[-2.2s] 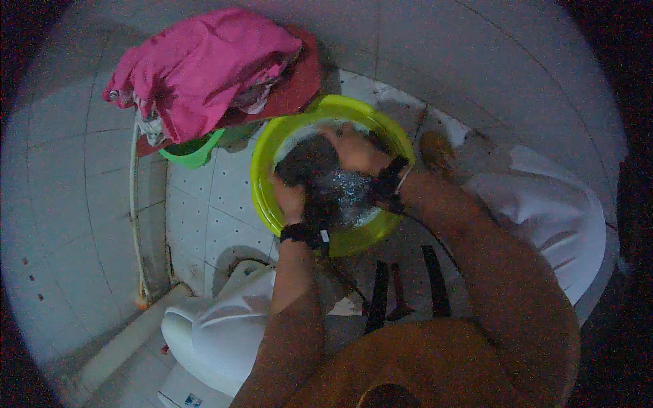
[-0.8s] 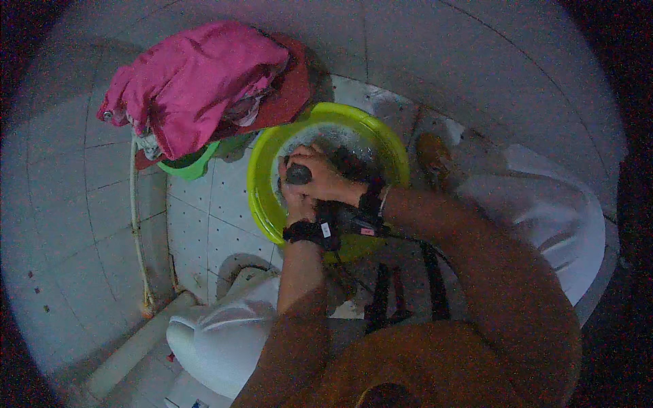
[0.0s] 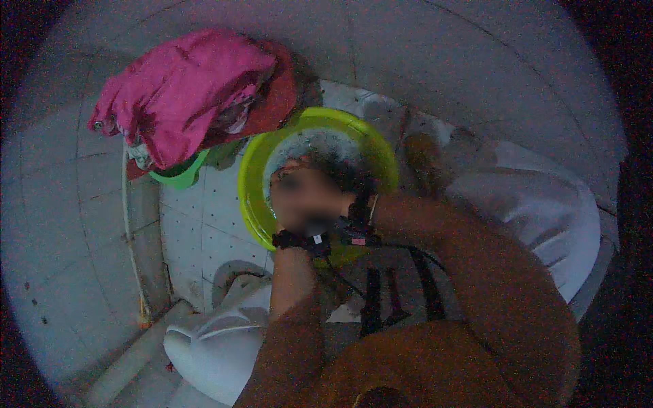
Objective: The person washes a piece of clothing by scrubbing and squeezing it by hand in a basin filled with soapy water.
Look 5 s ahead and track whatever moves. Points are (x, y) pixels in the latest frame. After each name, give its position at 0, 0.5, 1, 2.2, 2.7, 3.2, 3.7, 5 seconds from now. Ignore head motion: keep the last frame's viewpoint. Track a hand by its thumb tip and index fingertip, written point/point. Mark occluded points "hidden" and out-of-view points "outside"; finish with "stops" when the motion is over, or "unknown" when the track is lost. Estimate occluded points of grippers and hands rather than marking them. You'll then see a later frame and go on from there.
dark grey wet garment: (318, 178) (326, 183) (309, 189) (306, 176) (313, 194) (308, 184) (304, 181) (293, 173)
left hand: (290, 172)/(292, 163) (308, 178)/(294, 172) (286, 176)/(295, 165) (278, 161)/(288, 155) (298, 185)/(286, 176) (274, 167)/(290, 157) (276, 167)/(290, 159) (320, 194)/(304, 173)
right hand: (285, 186)/(286, 165) (330, 168)/(323, 148) (293, 194)/(288, 171) (298, 146)/(298, 128) (325, 171)/(317, 161) (283, 180)/(285, 162) (279, 171)/(279, 162) (297, 171)/(269, 152)

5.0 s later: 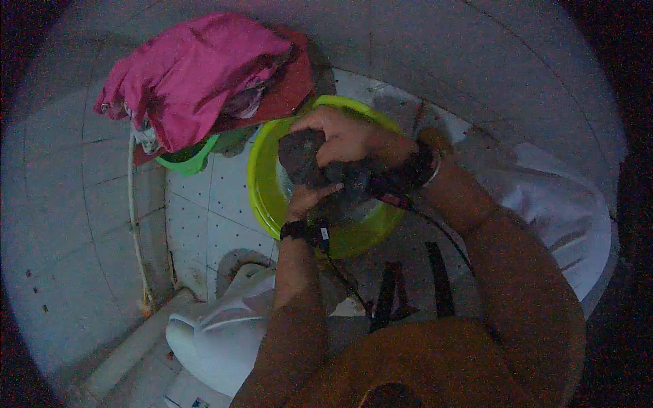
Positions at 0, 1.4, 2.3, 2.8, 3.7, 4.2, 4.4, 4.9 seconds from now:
dark grey wet garment: (311, 163) (324, 177) (331, 164) (328, 170) (304, 157) (298, 160) (315, 153) (316, 158)
left hand: (337, 187)/(321, 164) (291, 155)/(308, 147) (291, 140)/(309, 139) (308, 170)/(294, 156) (277, 147)/(295, 136) (270, 143)/(288, 135) (283, 134)/(301, 128) (280, 142)/(297, 139)
right hand: (318, 161)/(289, 139) (300, 156)/(303, 132) (317, 124)/(319, 113) (335, 156)/(321, 145) (294, 162)/(289, 133) (280, 156)/(280, 135) (287, 119)/(290, 111) (312, 117)/(311, 107)

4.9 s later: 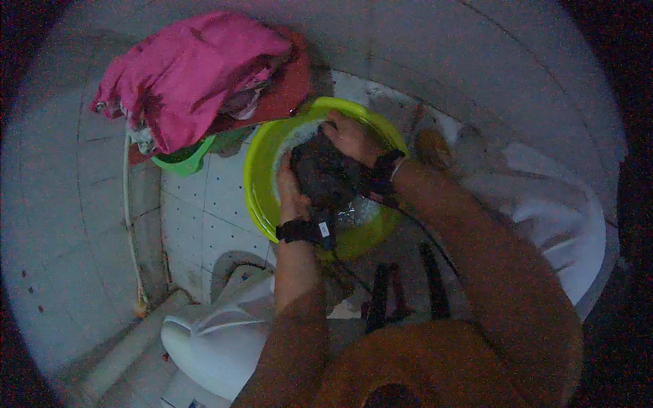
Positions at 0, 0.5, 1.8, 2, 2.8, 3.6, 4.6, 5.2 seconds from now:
dark grey wet garment: (324, 171) (318, 190) (291, 178) (309, 176) (291, 162) (314, 178) (302, 171) (296, 169)
left hand: (288, 152)/(305, 149) (307, 179)/(299, 164) (277, 158)/(293, 151) (279, 155)/(292, 151) (318, 189)/(302, 171) (301, 178)/(288, 167) (277, 170)/(288, 161) (280, 161)/(290, 152)
right hand: (323, 129)/(322, 117) (336, 169)/(323, 158) (285, 166)/(286, 145) (292, 146)/(294, 130) (298, 161)/(276, 135) (327, 167)/(323, 153) (314, 155)/(302, 127) (291, 167)/(288, 149)

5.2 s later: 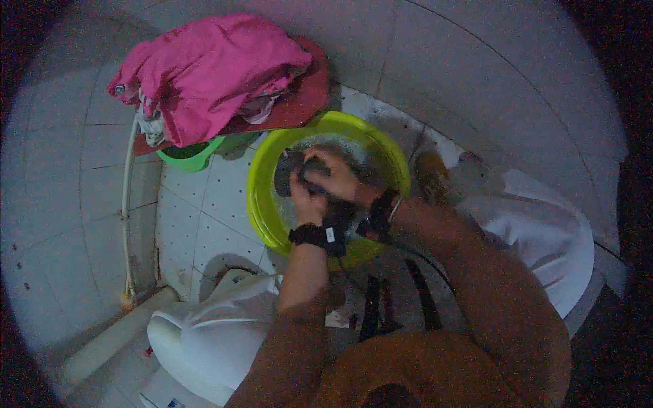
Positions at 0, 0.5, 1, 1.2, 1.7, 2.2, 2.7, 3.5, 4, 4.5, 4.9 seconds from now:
dark grey wet garment: (311, 177) (316, 183) (312, 187) (313, 182) (324, 172) (325, 180) (323, 174) (308, 166) (318, 170) (317, 152) (330, 169)
left hand: (295, 168)/(306, 159) (301, 176)/(312, 169) (297, 178)/(307, 174) (292, 173)/(308, 168) (327, 168)/(328, 158) (309, 170)/(322, 161) (303, 163)/(316, 159) (311, 165)/(299, 149) (319, 177)/(309, 159) (296, 155)/(313, 146) (332, 172)/(319, 163)
right hand: (307, 175)/(306, 157) (331, 165)/(333, 144) (343, 174)/(345, 165) (321, 180)/(318, 158) (319, 148)/(324, 134) (318, 157)/(325, 145) (336, 149)/(336, 137) (305, 162)/(300, 158) (337, 167)/(331, 160) (347, 175)/(330, 143) (353, 185)/(348, 158)

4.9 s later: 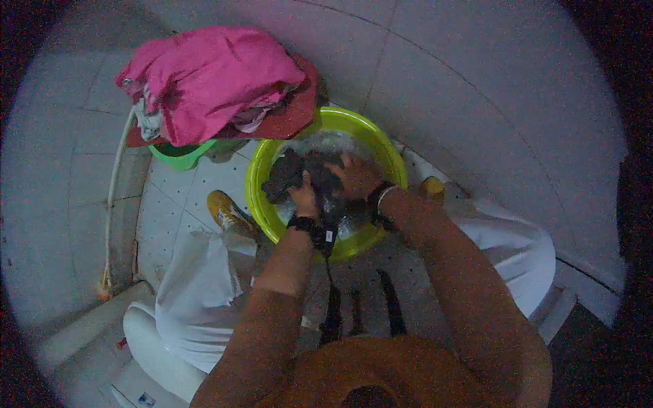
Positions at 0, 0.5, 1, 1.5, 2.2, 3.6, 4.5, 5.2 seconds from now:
dark grey wet garment: (314, 176) (310, 186) (307, 181) (291, 171) (295, 173) (328, 189) (305, 179) (316, 185)
left hand: (316, 181)/(303, 173) (288, 166)/(308, 166) (276, 173)/(287, 165) (291, 177)/(300, 170) (285, 170)/(299, 164) (284, 179)/(300, 173) (293, 166)/(311, 162) (286, 174)/(284, 167)
right hand: (336, 190)/(333, 163) (328, 195)/(316, 167) (344, 186)/(339, 162) (297, 178)/(305, 144) (299, 160)/(304, 149) (355, 183)/(334, 162) (304, 159)/(309, 155) (335, 149)/(337, 148)

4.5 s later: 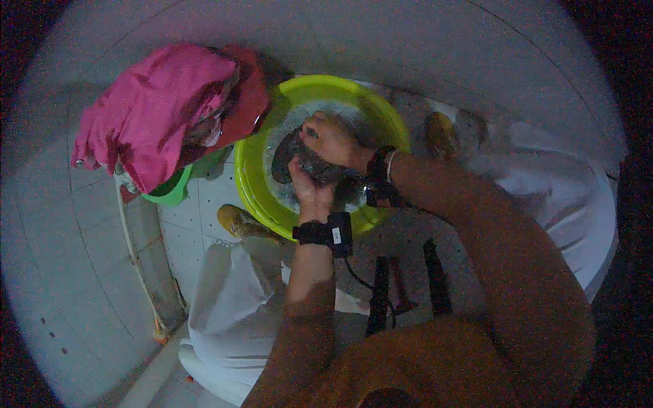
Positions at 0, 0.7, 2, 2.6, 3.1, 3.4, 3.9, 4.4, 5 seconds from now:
dark grey wet garment: (311, 163) (324, 164) (324, 169) (309, 167) (316, 170) (323, 170) (316, 176) (318, 162) (306, 173)
left hand: (294, 155)/(311, 143) (290, 164)/(286, 156) (309, 182)/(295, 163) (267, 188)/(267, 164) (271, 175)/(288, 157) (289, 163)/(305, 151) (281, 162)/(297, 147) (302, 161)/(286, 150) (280, 171)/(279, 159)
right hand: (302, 144)/(306, 138) (329, 123)/(332, 120) (350, 165)/(328, 147) (352, 159)/(334, 137) (294, 193)/(296, 171) (307, 142)/(307, 128) (291, 157)/(293, 144) (326, 170)/(315, 147) (307, 161)/(289, 125)

